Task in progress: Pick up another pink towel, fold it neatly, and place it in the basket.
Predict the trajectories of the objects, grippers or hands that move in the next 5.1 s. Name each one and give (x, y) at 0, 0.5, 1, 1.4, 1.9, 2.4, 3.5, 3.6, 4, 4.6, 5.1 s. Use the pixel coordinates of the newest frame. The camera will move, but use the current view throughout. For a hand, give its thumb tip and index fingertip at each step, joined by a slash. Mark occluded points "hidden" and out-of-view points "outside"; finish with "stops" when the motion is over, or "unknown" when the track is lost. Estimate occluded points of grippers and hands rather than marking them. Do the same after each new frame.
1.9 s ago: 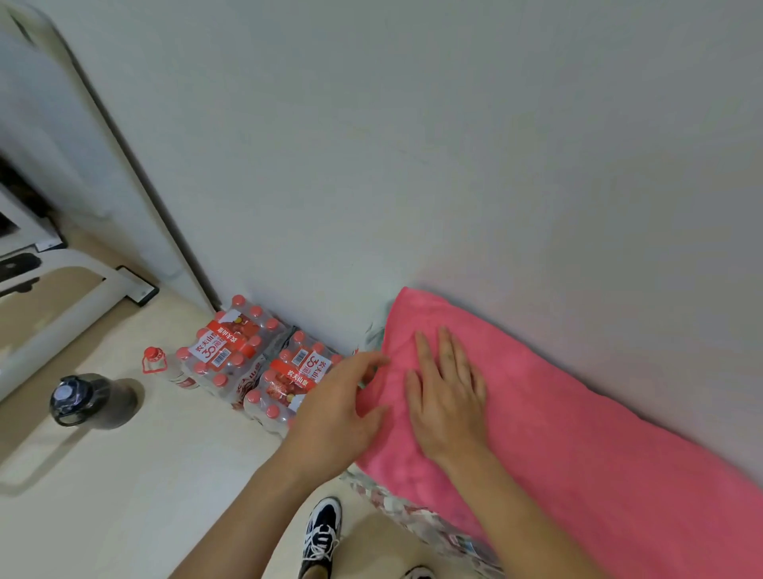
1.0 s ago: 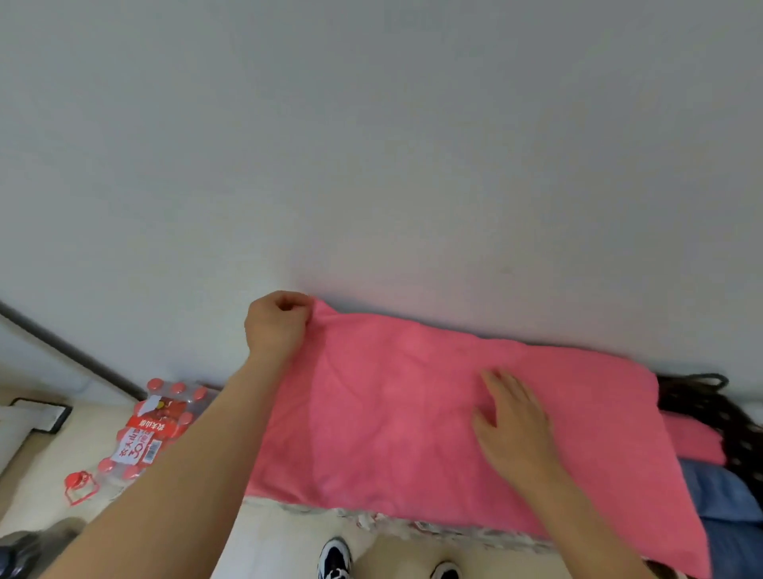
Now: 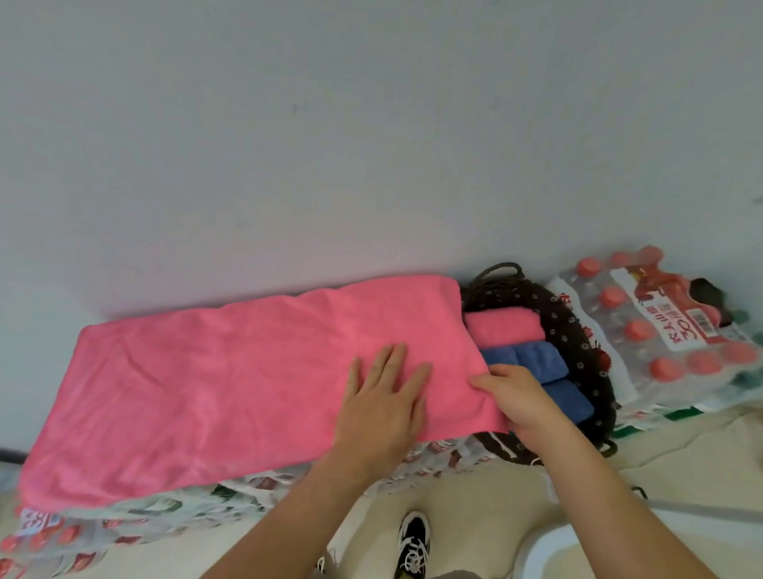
pink towel: (280, 388) (284, 385) (277, 379) (208, 382) (149, 411) (147, 411) (118, 372) (113, 369) (103, 356) (92, 356) (95, 345)
left hand: (420, 400)/(424, 369) (475, 385)/(478, 366) (452, 383)/(420, 413) (238, 402)/(228, 443) (28, 469)/(32, 475) (30, 479)/(20, 493) (5, 476)/outside outside outside outside outside
right hand: (470, 379)/(466, 382) (470, 334)/(458, 337) (394, 248)/(387, 255) (237, 278)/(238, 297) (78, 304)/(107, 320) (68, 341)/(61, 344) outside outside/(3, 459) (2, 444)/(3, 451) outside/(11, 446) (94, 408)/(75, 397)

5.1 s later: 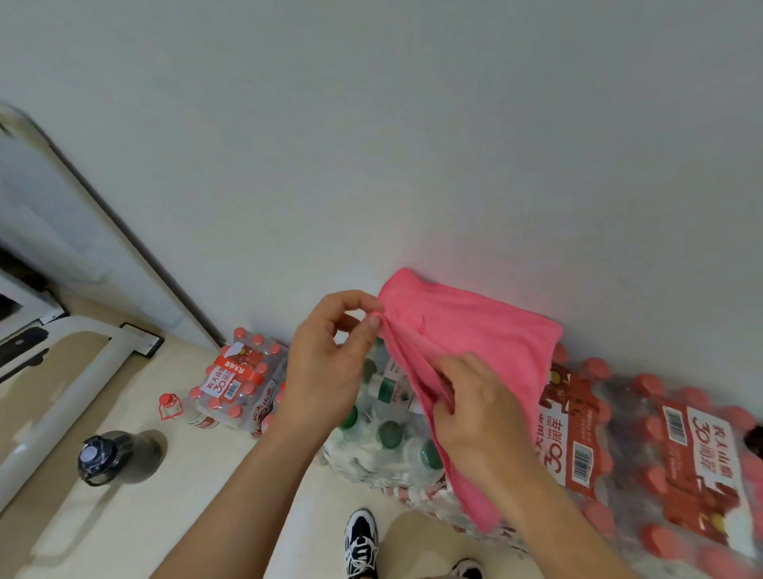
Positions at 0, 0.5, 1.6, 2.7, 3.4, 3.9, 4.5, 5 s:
pink towel: (477, 344) (544, 318) outside (564, 459) (605, 478) (603, 474) (617, 485) (622, 495)
left hand: (375, 318)/(385, 310) (421, 221)/(440, 201) outside outside (598, 418)/(609, 416) (525, 372)/(508, 343) (518, 466)/(516, 446) (512, 490)/(516, 499)
right hand: (435, 391)/(422, 372) (692, 366)/(682, 349) outside (713, 421)/(678, 411) (732, 412)/(713, 417) (712, 418)/(714, 417) (752, 558)/(750, 541) outside

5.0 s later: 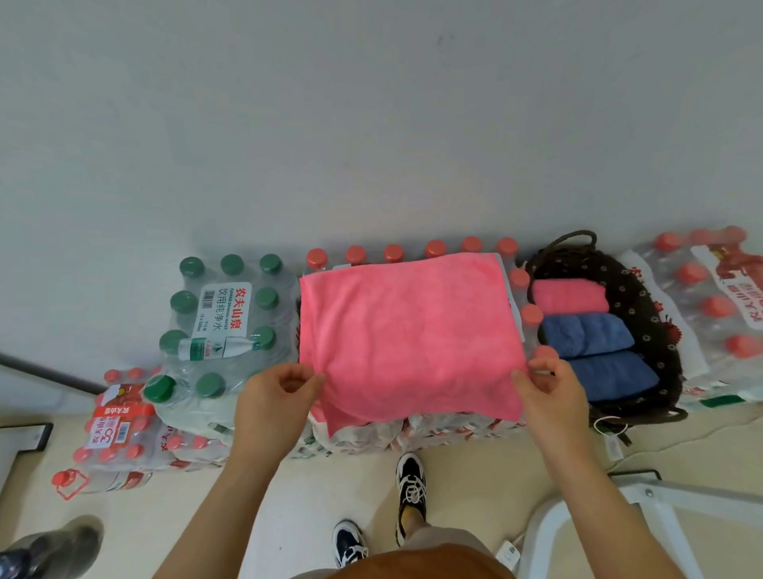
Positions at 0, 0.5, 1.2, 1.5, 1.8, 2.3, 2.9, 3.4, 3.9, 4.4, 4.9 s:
pink towel: (411, 340) (407, 343) (409, 336) (409, 339) (407, 336) (401, 317) (418, 286) (414, 308) stops
left hand: (323, 378)/(323, 383) (305, 374)/(306, 381) (315, 331)/(316, 340) (315, 283)/(313, 300) (312, 272)/(315, 269) (298, 243)/(293, 237) (310, 255)/(313, 238) (302, 358)/(315, 350) (303, 374)/(327, 362) (377, 312)/(344, 276) (325, 300)/(292, 276)
right hand: (513, 371)/(523, 365) (503, 367)/(515, 359) (508, 302)/(501, 289) (484, 263)/(486, 256) (478, 273)/(481, 263) (487, 230)/(498, 219) (525, 244)/(515, 229) (535, 338)/(531, 335) (538, 350)/(532, 334) (439, 308)/(445, 268) (489, 279)/(480, 237)

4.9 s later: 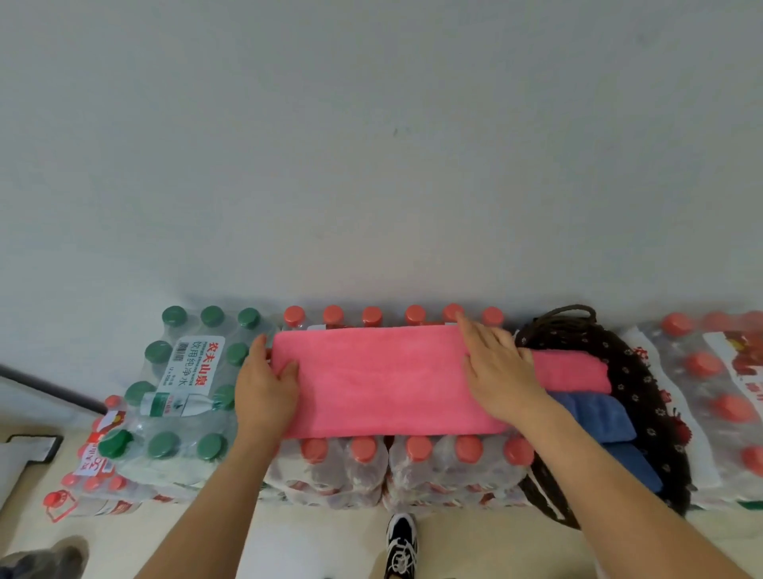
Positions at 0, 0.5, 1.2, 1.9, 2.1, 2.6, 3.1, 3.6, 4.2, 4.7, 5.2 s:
pink towel: (387, 381) (381, 382) (384, 354) (388, 391) (390, 390) (389, 390) (392, 390) (373, 387) (372, 391) (381, 383) (427, 375)
left hand: (292, 362)/(264, 334) (295, 346)/(289, 336) (264, 341)/(283, 347) (291, 360)/(285, 345) (301, 360)/(290, 342) (300, 353)/(292, 362) (292, 351)/(291, 355) (336, 377)/(318, 345) (297, 382)/(296, 340) (314, 366)/(320, 346) (392, 375)/(415, 331)
right hand: (464, 354)/(459, 308) (466, 351)/(464, 342) (490, 401)/(486, 391) (486, 366)/(478, 351) (473, 349)/(479, 340) (472, 354)/(485, 378) (497, 356)/(489, 355) (386, 393)/(393, 360) (395, 386)/(397, 366) (377, 398)/(378, 368) (421, 391)/(413, 365)

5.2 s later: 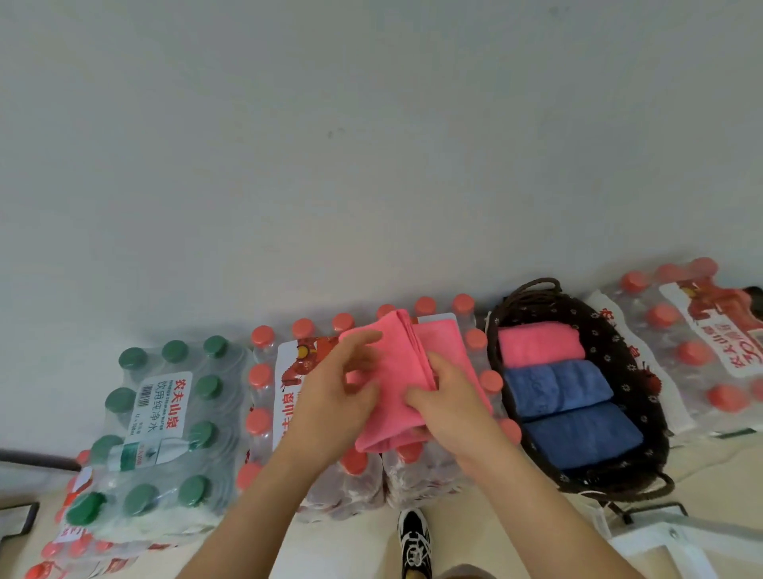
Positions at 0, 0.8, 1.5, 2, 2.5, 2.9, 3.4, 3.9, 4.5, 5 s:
pink towel: (405, 376) (421, 364) (441, 378) (445, 370) (427, 359) (426, 354) (426, 378) (438, 378) (436, 375) (434, 345)
left hand: (370, 382)/(386, 334) (442, 395)/(438, 357) (436, 356)/(426, 323) (434, 345)/(430, 323) (373, 415)/(396, 383) (431, 427)/(435, 384) (420, 446)/(421, 410) (406, 363)/(403, 352) (412, 355)/(395, 330) (386, 371)/(404, 346)
right hand: (403, 392)/(390, 368) (456, 376)/(476, 338) (445, 382)/(473, 358) (466, 353)/(462, 336) (472, 420)/(457, 412) (464, 417)/(453, 400) (468, 426)/(444, 416) (461, 365)/(454, 366) (461, 365)/(459, 339) (485, 358)/(467, 337)

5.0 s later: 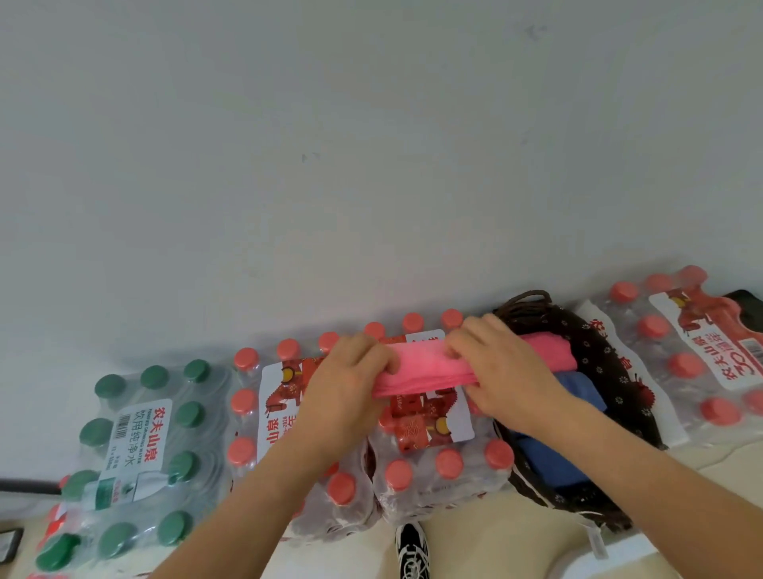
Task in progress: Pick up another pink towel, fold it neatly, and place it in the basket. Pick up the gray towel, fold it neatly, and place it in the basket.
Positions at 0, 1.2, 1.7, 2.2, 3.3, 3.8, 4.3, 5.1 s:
pink towel: (421, 367) (433, 477) (585, 414) (551, 363) (544, 361) (560, 368) hidden hidden
left hand: (372, 394)/(389, 369) (398, 499)/(392, 454) (544, 412)/(523, 358) (519, 369)/(512, 358) (535, 383)/(534, 358) (545, 359)/(545, 342) (186, 506)/(207, 479) unknown
right hand: (474, 378)/(454, 358) (457, 507)/(479, 478) (623, 415)/(642, 411) (581, 359)/(594, 356) (566, 391)/(559, 373) (563, 338)/(546, 324) (203, 444)/(190, 451) unknown

